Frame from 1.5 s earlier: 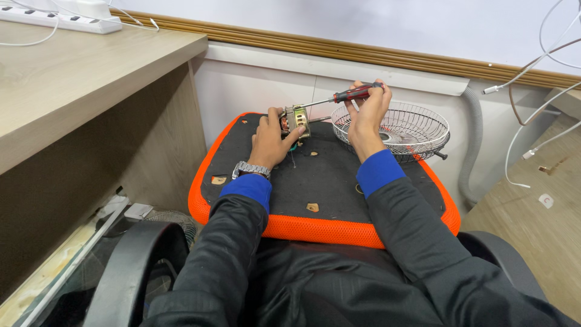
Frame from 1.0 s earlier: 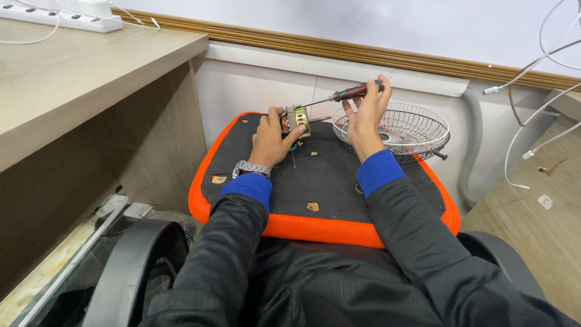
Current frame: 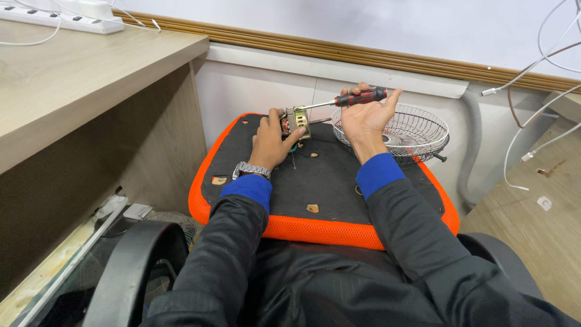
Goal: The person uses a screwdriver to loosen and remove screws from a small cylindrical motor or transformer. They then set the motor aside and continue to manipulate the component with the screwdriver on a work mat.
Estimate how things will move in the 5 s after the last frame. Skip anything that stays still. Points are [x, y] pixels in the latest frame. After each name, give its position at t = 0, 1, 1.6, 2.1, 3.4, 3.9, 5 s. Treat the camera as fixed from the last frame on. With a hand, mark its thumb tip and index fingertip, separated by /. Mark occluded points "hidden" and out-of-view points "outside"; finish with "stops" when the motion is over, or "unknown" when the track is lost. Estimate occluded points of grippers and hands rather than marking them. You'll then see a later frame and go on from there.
right hand: [402, 89]/[371, 87] [361, 89]/[382, 77] [362, 91]/[379, 84] [364, 92]/[379, 84] [366, 89]/[377, 86] [368, 91]/[376, 87] [361, 85]/[379, 78]

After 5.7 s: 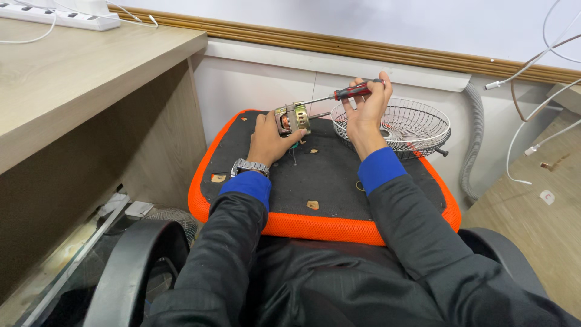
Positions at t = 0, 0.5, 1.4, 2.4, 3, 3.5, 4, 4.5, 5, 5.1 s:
right hand: [372, 84]/[382, 75] [376, 87]/[366, 82] [367, 83]/[379, 80] [370, 84]/[382, 75] [364, 76]/[378, 67] [371, 79]/[381, 70] [370, 80]/[381, 71] [372, 83]/[379, 78] stops

